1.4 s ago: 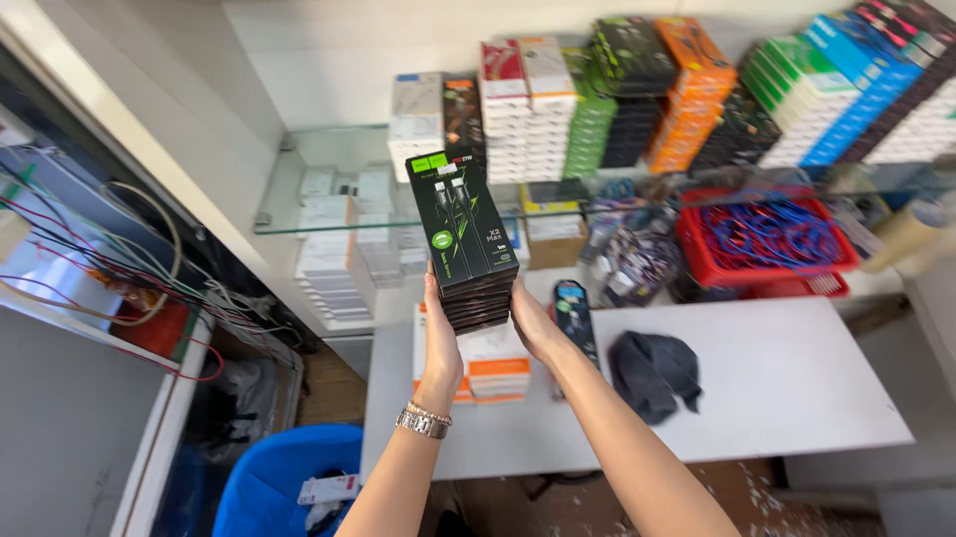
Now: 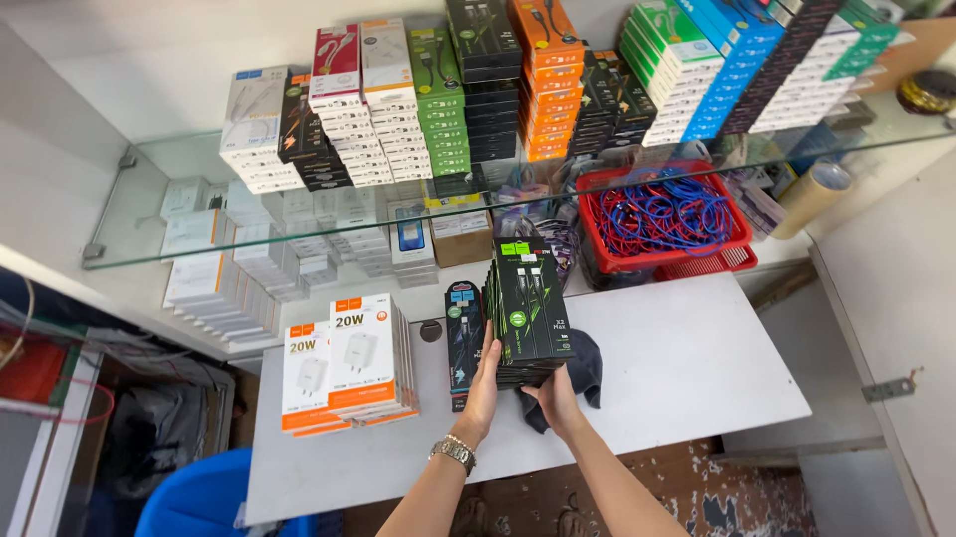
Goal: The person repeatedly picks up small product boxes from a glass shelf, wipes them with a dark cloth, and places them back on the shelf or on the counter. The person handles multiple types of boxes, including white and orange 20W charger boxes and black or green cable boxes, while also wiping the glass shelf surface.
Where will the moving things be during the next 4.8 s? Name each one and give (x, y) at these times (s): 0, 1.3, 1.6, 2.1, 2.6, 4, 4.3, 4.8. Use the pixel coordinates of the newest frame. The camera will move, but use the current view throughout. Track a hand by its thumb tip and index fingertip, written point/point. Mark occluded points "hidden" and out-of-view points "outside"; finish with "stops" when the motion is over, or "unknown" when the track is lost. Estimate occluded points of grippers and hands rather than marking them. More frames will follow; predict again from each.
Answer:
stack of black and green cable boxes: (529, 310) (536, 327) stops
stack of white PD 20W cable boxes: (257, 122) (257, 122) (257, 122) (257, 122) (257, 122) (266, 119) (254, 137) (240, 175)
left hand: (494, 342)/(489, 322) (514, 355)/(510, 345) (504, 362)/(499, 356) (483, 335)/(480, 318) (350, 274)/(357, 262) (251, 139)/(248, 161) (231, 168)/(242, 170) (206, 205)/(244, 204)
right hand: (560, 350)/(533, 344) (569, 363)/(555, 359) (568, 347)/(546, 348) (563, 273)/(544, 264) (401, 254)/(390, 252) (328, 189)/(328, 195) (297, 166)/(305, 177) (270, 201)/(281, 206)

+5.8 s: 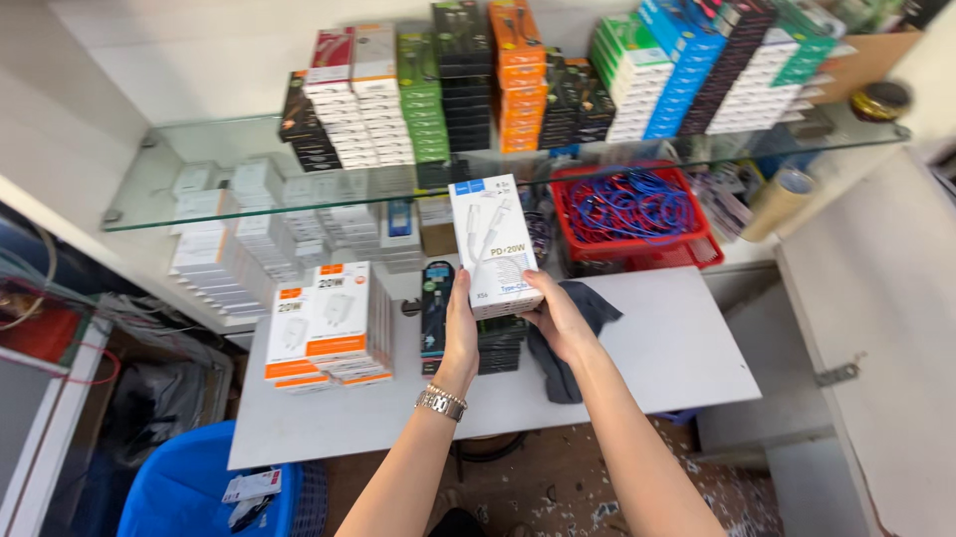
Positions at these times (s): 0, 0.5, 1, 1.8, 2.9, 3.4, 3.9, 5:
stack of white PD 20W cable boxes: (494, 245) (593, 254) (629, 249) (630, 274) (561, 310) stops
dark gray cloth: (580, 325) (580, 325) (580, 325) (642, 364) (673, 325) stops
left hand: (462, 273)/(473, 266) (557, 271)/(553, 265) (593, 266)/(589, 260) (599, 336)/(610, 336) (597, 338)/(585, 321) (541, 283)/(535, 272) (366, 263)/(371, 252) (318, 184)/(314, 184)
right hand: (532, 272)/(515, 272) (622, 289)/(601, 285) (665, 279)/(638, 277) (680, 293)/(648, 295) (590, 321)/(588, 306) (535, 262)/(521, 252) (384, 245)/(377, 239) (363, 184)/(363, 183)

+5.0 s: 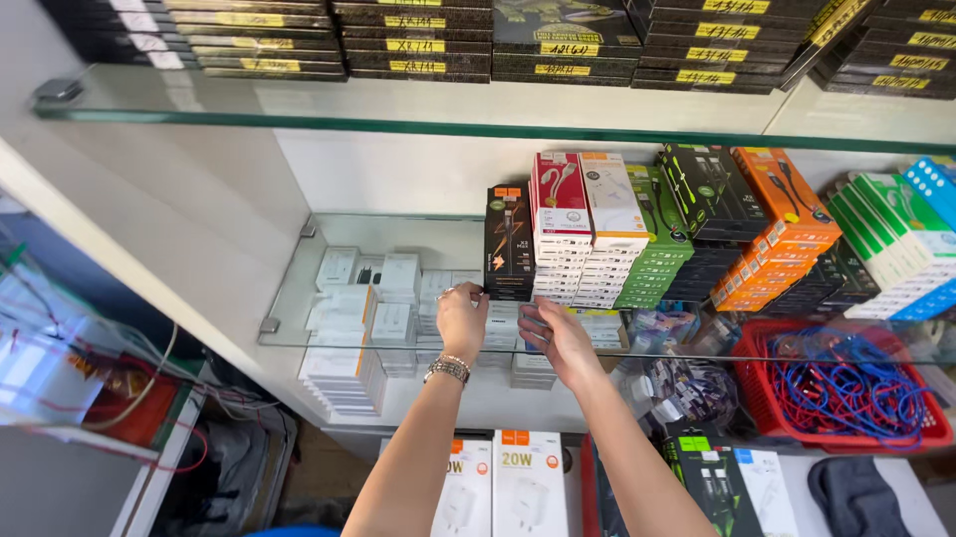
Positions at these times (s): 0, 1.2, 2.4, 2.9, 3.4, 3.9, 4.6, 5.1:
stack of black and orange cable boxes: (508, 239) (493, 232) (523, 332) (770, 442) (901, 519) (836, 502) (793, 493) (850, 511)
dark gray cloth: (862, 497) (862, 497) (862, 497) (862, 497) (862, 497) (862, 497) (862, 497) outside
left hand: (486, 295)/(480, 293) (464, 245)/(487, 252) (527, 372)/(503, 352) (808, 526)/(729, 470) outside outside/(825, 514) outside/(792, 515) outside/(875, 521)
right hand: (544, 308)/(535, 299) (511, 257)/(501, 256) (564, 365)/(544, 358) (840, 518)/(791, 487) outside outside outside/(820, 535) outside

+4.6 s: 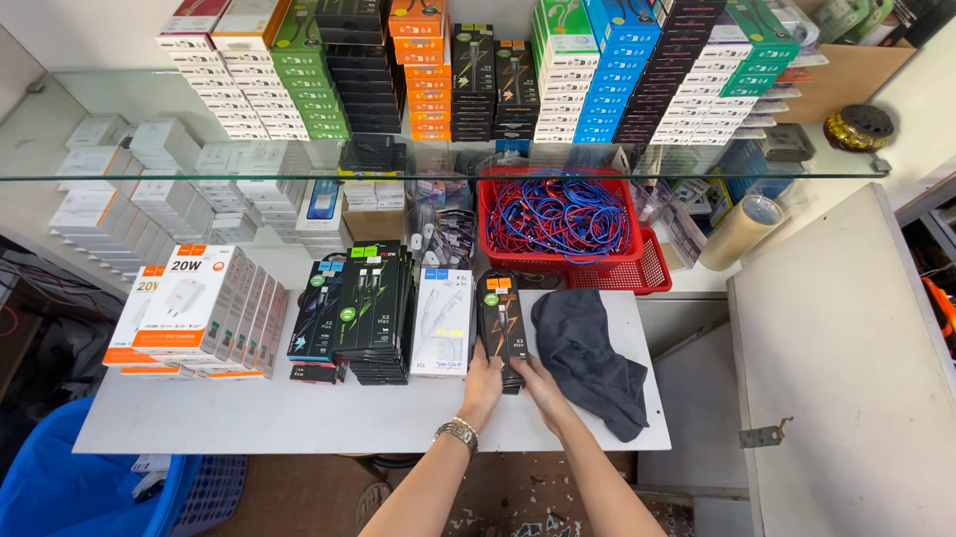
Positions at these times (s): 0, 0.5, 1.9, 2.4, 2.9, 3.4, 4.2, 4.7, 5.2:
dark gray cloth: (590, 358) (587, 363) (157, 216) (176, 141) (210, 83) (183, 87) (35, 131) (110, 153) (112, 167)
left hand: (495, 358)/(480, 335) (512, 347)/(496, 315) (73, 244)/(96, 235) (17, 177)/(36, 173) (3, 114)/(14, 106) (14, 112)/(27, 108) outside outside/(10, 129) (23, 144)/(45, 141)
right hand: (517, 361)/(514, 355) (587, 378)/(595, 361) (130, 218)/(141, 166) (140, 155)/(135, 107) (178, 113)/(167, 71) (162, 115)/(153, 85) (37, 159)/(15, 138) (112, 184)/(84, 158) (122, 202)/(98, 173)

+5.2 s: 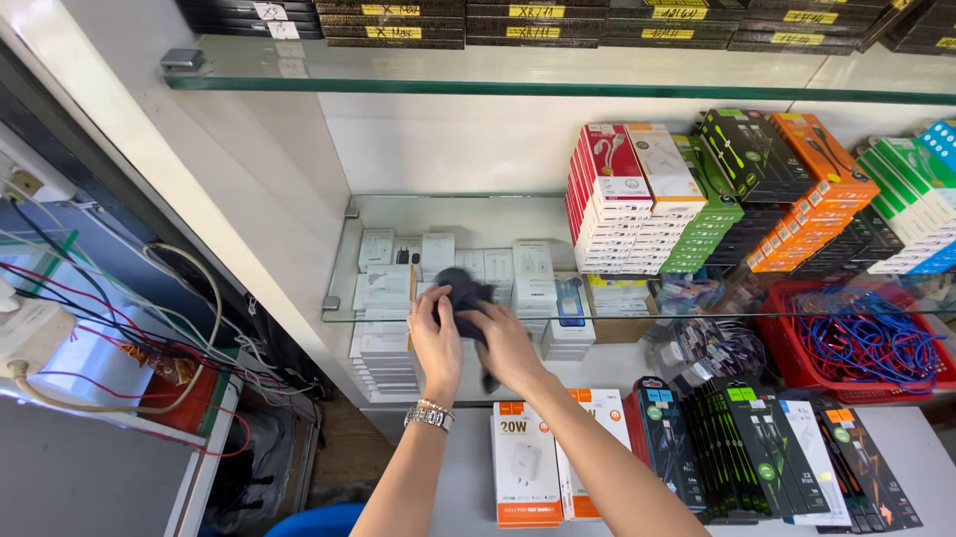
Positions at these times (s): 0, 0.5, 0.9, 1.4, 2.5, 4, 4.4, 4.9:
dark gray cloth: (463, 303) (422, 285) (425, 243) (471, 203) (496, 248) (694, 430) (659, 413) (612, 441)
white and orange 20W charger box: (600, 440) (600, 440) (600, 440) (600, 440) (600, 440) (600, 440) (600, 440) (579, 443)
left hand: (444, 299)/(448, 291) (391, 280)/(385, 267) (378, 268)/(363, 251) (372, 258)/(358, 240) (424, 290)/(409, 267) (541, 386)/(527, 377) (507, 399)/(475, 388) (572, 418)/(548, 397)
right hand: (490, 341)/(471, 314) (447, 320)/(431, 290) (440, 281)/(421, 254) (459, 226)/(455, 205) (491, 290)/(479, 261) (611, 396)/(620, 385) (649, 442)/(657, 385) (602, 435)/(631, 386)

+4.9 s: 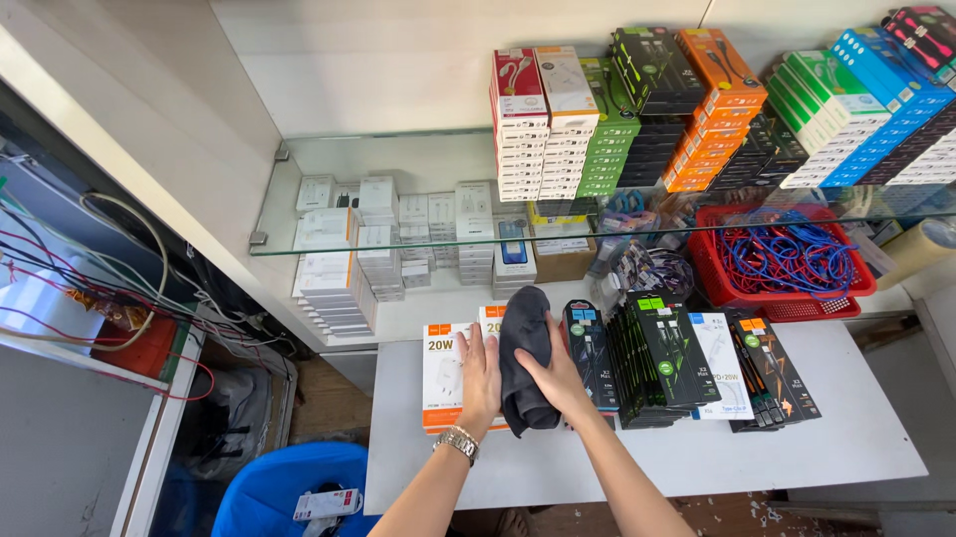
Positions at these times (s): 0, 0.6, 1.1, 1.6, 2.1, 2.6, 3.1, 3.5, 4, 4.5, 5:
dark gray cloth: (527, 355) (548, 283) (569, 292) (568, 298) (534, 307) (518, 335) (518, 335) (518, 335) (518, 335) (518, 335) (502, 349)
white and orange 20W charger box: (497, 358) (533, 336) (535, 314) (504, 299) (437, 303) (424, 307) (313, 208) (295, 158) stops
left hand: (492, 337)/(477, 322) (524, 306)/(522, 298) (544, 332)/(535, 293) (492, 289)/(489, 273) (410, 299)/(412, 284) (403, 303)/(393, 292) (306, 245)/(283, 229) (306, 201)/(275, 182) (315, 208)/(282, 182) (373, 238)/(374, 225) (460, 313)/(442, 297)
right hand: (516, 349)/(550, 307) (546, 280)/(562, 254) (572, 259)/(575, 246) (562, 290)/(577, 258) (537, 314)/(547, 287) (462, 319)/(461, 292) (343, 232)/(357, 202) (321, 180)/(340, 162) (319, 189)/(329, 161) (397, 224)/(391, 213) (474, 368)/(488, 300)

